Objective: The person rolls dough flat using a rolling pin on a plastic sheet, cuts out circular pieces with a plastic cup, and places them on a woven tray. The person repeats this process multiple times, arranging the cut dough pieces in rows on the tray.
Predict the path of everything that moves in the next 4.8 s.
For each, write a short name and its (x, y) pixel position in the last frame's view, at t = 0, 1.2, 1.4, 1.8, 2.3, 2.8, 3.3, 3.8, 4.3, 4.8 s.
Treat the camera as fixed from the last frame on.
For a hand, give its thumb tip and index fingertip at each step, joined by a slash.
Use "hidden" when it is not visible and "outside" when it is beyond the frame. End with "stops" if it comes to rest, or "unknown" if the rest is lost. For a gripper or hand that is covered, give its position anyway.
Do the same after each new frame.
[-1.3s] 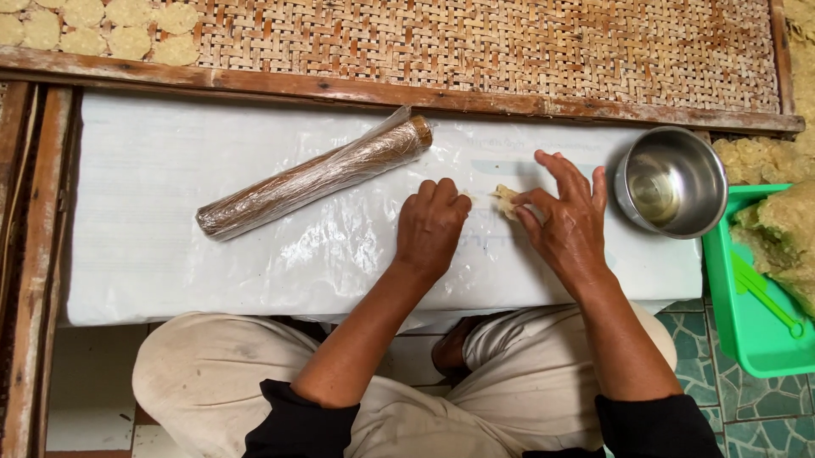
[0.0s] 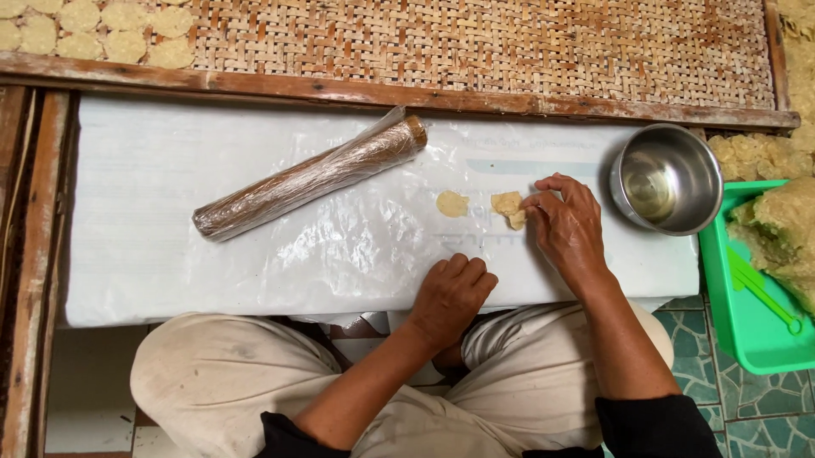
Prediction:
flat round dough disc: (452, 204) (446, 201) (444, 201) (446, 226) (436, 224) (411, 206) (278, 22) outside outside outside
left hand: (489, 273)/(484, 284) (410, 257)/(418, 251) (412, 255)/(421, 250) (395, 206)/(421, 189) (395, 200)/(418, 186) (376, 184)/(396, 169) (209, 164)/(250, 138) (177, 164)/(218, 136) (188, 164)/(226, 138) (178, 167)/(218, 141)
right hand: (530, 210)/(527, 212) (448, 212)/(427, 179) (456, 207)/(445, 155) (466, 216)/(456, 169) (469, 205)/(448, 172) (432, 200)/(414, 158) outside outside outside outside

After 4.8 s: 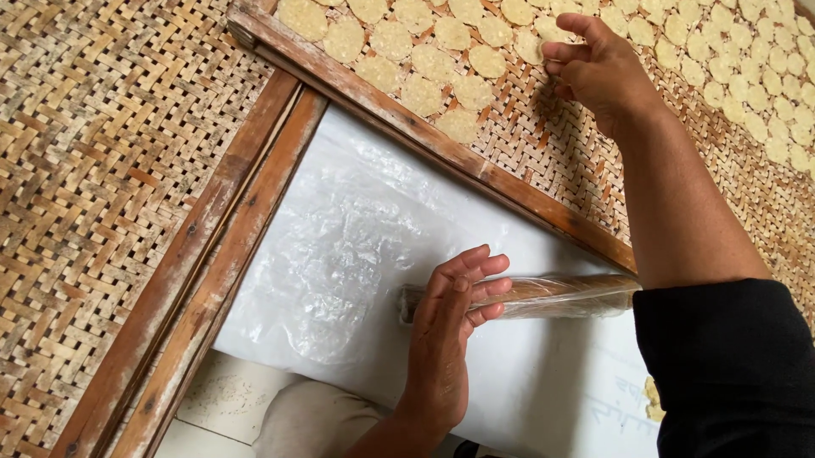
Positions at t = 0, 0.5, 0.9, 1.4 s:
left hand: (461, 280)/(490, 252) (509, 314)/(498, 306) (515, 320)/(518, 310) (514, 376)/(522, 392)
right hand: (558, 64)/(561, 18) (560, 94)/(541, 33) (562, 97)/(558, 33) (632, 251)/(629, 202)

